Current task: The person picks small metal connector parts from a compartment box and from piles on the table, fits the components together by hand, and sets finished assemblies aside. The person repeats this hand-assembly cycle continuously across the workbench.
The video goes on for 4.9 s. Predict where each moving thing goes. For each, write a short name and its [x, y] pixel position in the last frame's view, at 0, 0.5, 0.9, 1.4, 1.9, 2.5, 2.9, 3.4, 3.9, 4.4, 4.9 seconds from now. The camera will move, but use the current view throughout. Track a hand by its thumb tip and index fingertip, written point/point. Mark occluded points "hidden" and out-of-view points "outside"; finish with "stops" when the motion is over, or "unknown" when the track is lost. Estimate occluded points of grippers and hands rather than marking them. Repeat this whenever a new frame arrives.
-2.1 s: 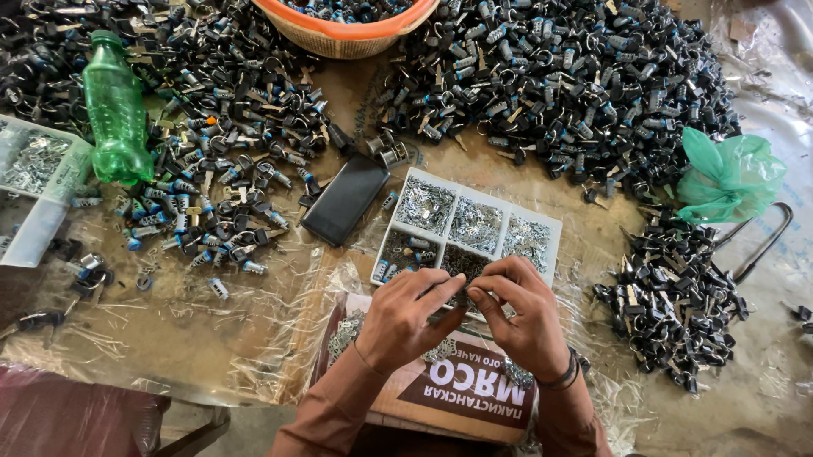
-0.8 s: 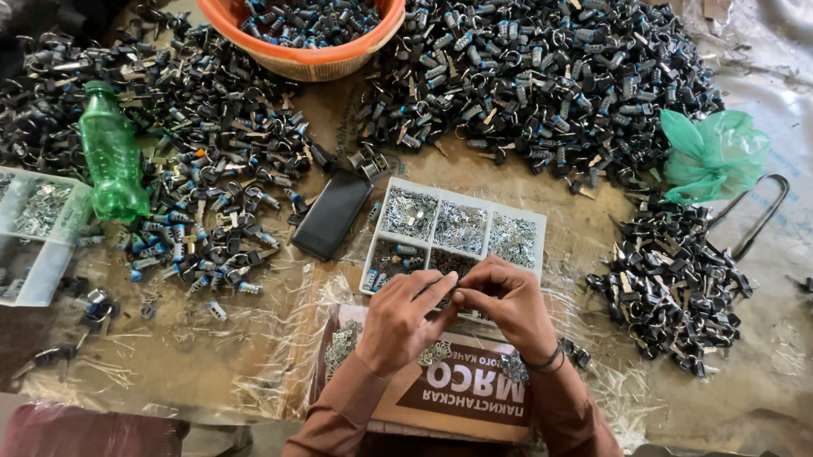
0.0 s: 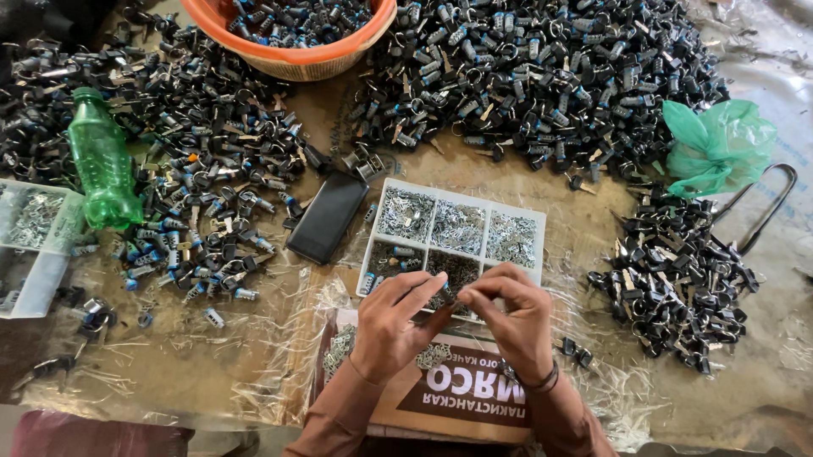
metal lock cylinder with blue cap: [447, 294] [447, 296] [449, 299] [449, 303] [450, 413] [444, 436] outside outside outside outside [515, 455]
left hand: [448, 308]/[442, 274] [450, 309]/[444, 275] [453, 311]/[446, 277] [451, 314]/[443, 283] [449, 433]/[451, 402] outside/[443, 416] outside/[501, 437] outside/[517, 440] outside/[514, 443] outside/[524, 444] outside/[513, 434]
right hand: [467, 293]/[467, 286] [461, 299]/[460, 292] [463, 300]/[464, 291] [480, 292]/[478, 281] [453, 431]/[457, 392] [506, 450]/[546, 412] [507, 448]/[549, 410] outside/[535, 453] outside outside/[529, 456] [589, 382]/[609, 370]

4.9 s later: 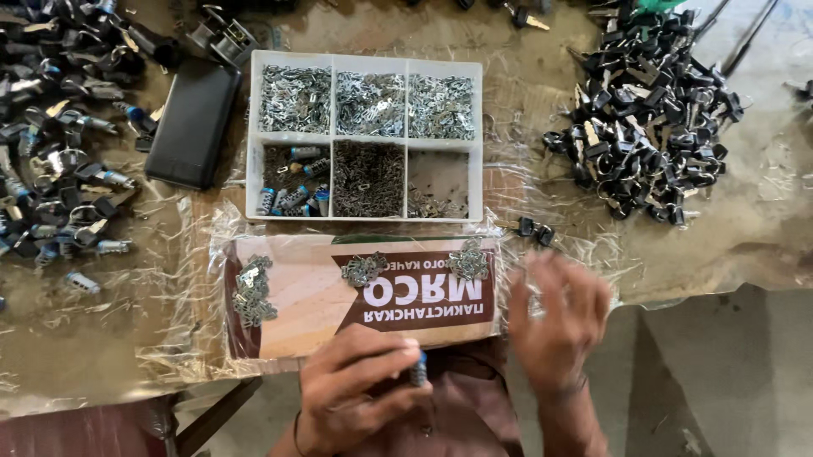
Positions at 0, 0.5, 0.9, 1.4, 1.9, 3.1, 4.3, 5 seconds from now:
metal lock cylinder with blue cap: [418, 369] [409, 353] [402, 355] [413, 354] [400, 367] [392, 372] [218, 375] [259, 360]
pair of black-headed keys on a ring: [535, 231] [522, 248] [541, 233] [543, 233] [555, 229] stops
left hand: [426, 390]/[412, 351] [420, 366]/[403, 333] [411, 373]/[394, 337] [418, 370]/[406, 335] [409, 386]/[386, 351] [399, 389]/[381, 353] [245, 380]/[193, 362] [280, 368]/[237, 347]
right hand: [510, 275]/[529, 259] [525, 258]/[531, 242] [549, 251]/[542, 235] [540, 250]/[545, 237] [411, 367]/[415, 343] [422, 374]/[424, 366] [274, 355]/[272, 292] [359, 359]/[346, 325]

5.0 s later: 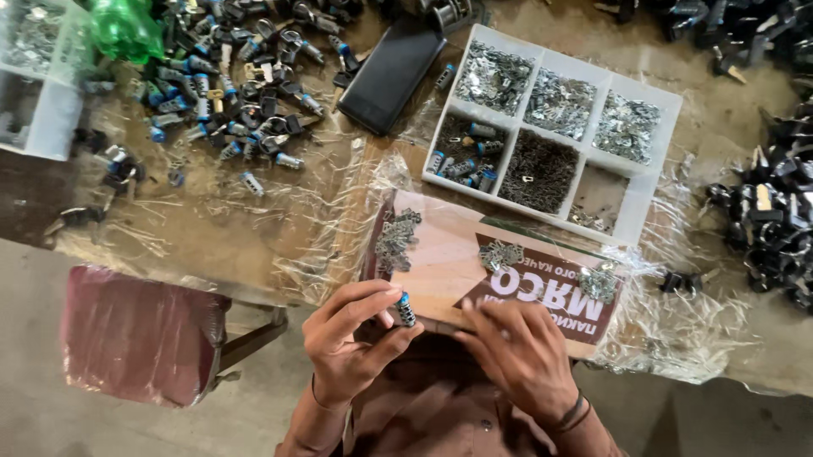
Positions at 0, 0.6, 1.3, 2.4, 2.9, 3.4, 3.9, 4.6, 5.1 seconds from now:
metal lock cylinder with blue cap: [405, 310] [497, 353] [524, 359] [526, 360] [401, 319] [424, 319] [519, 353] [536, 348] [529, 351]
left hand: [415, 323]/[396, 292] [498, 369]/[493, 332] [518, 376]/[526, 340] [520, 375]/[533, 343] [409, 342]/[392, 300] [431, 337]/[417, 302] [519, 371]/[520, 334] [533, 368]/[540, 333] [528, 368]/[533, 330]
right hand: [467, 340]/[471, 306] [514, 357]/[522, 348] [543, 364]/[547, 357] [536, 370]/[554, 354] [445, 312]/[456, 274] [487, 343]/[478, 320] [535, 359]/[549, 352] [549, 363]/[549, 351] [544, 354]/[550, 349]

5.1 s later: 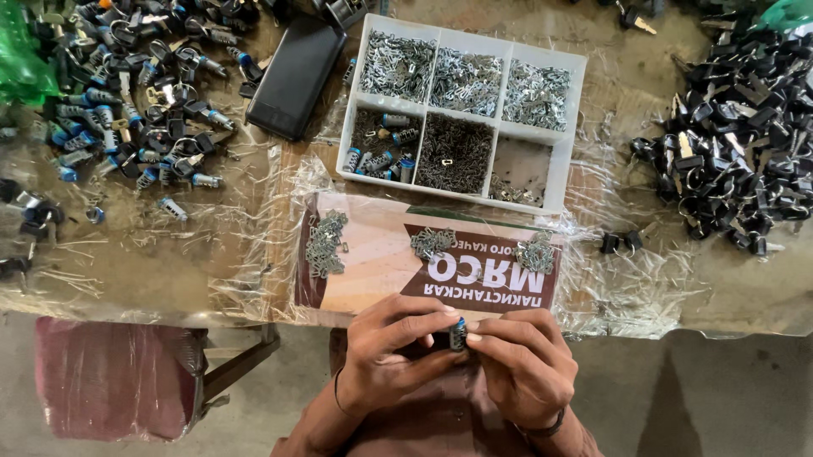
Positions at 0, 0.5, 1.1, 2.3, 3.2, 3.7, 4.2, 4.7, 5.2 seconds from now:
metal lock cylinder with blue cap: [457, 335] [449, 337] [412, 318] [462, 332] [463, 329] [467, 333] [469, 329] [468, 329] [474, 344]
left hand: [460, 352]/[453, 315] [449, 359]/[442, 319] [418, 336]/[404, 298] [459, 356]/[456, 312] [464, 349]/[455, 309] [468, 354]/[461, 311] [469, 347]/[466, 311] [470, 351]/[463, 308] [477, 364]/[473, 322]
right hand: [476, 335]/[475, 330] [459, 333]/[456, 320] [434, 326]/[449, 285] [487, 352]/[501, 334] [497, 348]/[500, 336] [480, 346]/[480, 337] [483, 335]/[486, 324] [496, 334]/[489, 304] [483, 341]/[484, 326]

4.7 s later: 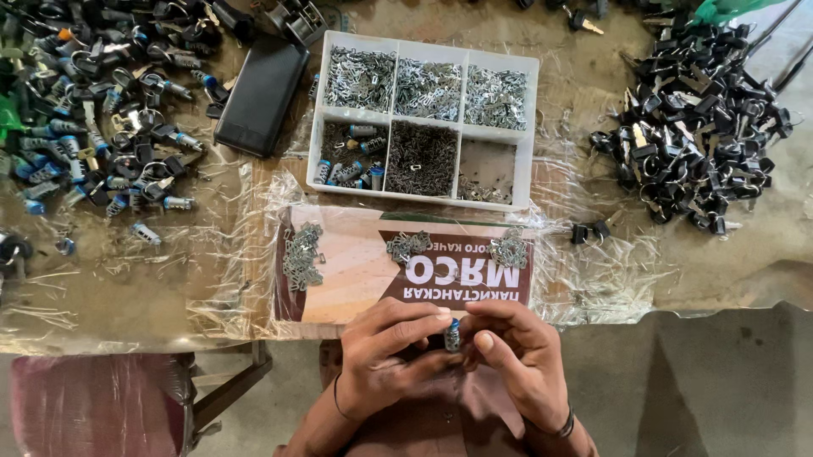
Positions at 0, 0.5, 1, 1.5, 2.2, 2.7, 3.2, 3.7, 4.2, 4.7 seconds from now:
metal lock cylinder with blue cap: [452, 335] [460, 349] [354, 326] [321, 316] [412, 323] [423, 319] [422, 322] [418, 325] [416, 327] [411, 327]
left hand: [456, 357]/[445, 315] [463, 369]/[455, 328] [369, 348]/[340, 312] [336, 332]/[307, 303] [416, 344]/[400, 306] [427, 337]/[411, 303] [424, 344]/[406, 301] [410, 336]/[407, 312] [404, 341]/[401, 317] [406, 343]/[392, 312]
right hand: [481, 337]/[472, 308] [470, 345]/[469, 331] [381, 321]/[384, 287] [401, 324]/[393, 306] [424, 329]/[430, 323] [438, 322]/[439, 305] [441, 321]/[436, 310] [438, 334]/[431, 313] [437, 337]/[429, 315] [429, 338]/[430, 322]

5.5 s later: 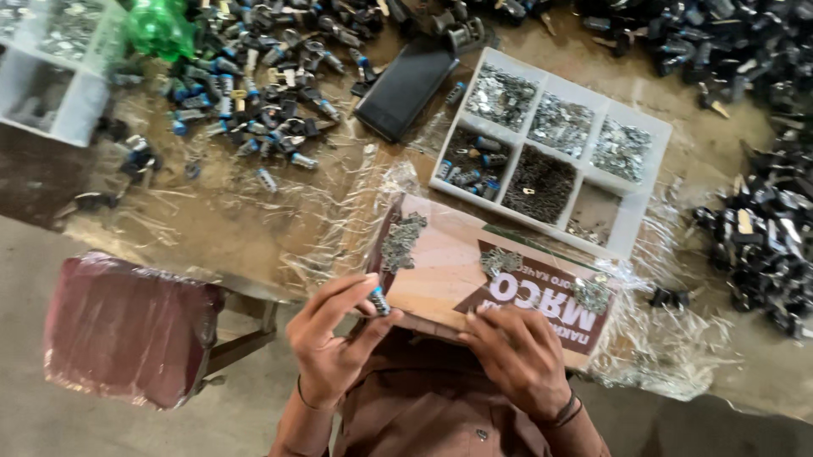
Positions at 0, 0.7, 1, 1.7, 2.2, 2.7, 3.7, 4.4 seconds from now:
metal lock cylinder with blue cap: [379, 301] [419, 318] [427, 321] [447, 338] [502, 368] [529, 376] [564, 369] [562, 353]
pair of black-headed keys on a ring: [668, 297] [668, 297] [668, 297] [668, 297] [668, 297] [668, 297] [668, 297] [581, 368]
left hand: [394, 312]/[372, 281] [433, 329]/[416, 296] [440, 332]/[423, 299] [459, 353]/[447, 316] [507, 391]/[504, 344] [531, 393]/[534, 353] [546, 373]/[568, 357] [559, 363]/[568, 343]
right hand: [467, 338]/[464, 322] [454, 323]/[470, 285] [433, 335]/[442, 287] [462, 353]/[463, 340] [498, 393]/[496, 384] [554, 403]/[557, 393] [628, 336]/[643, 327] [585, 371]/[598, 354]

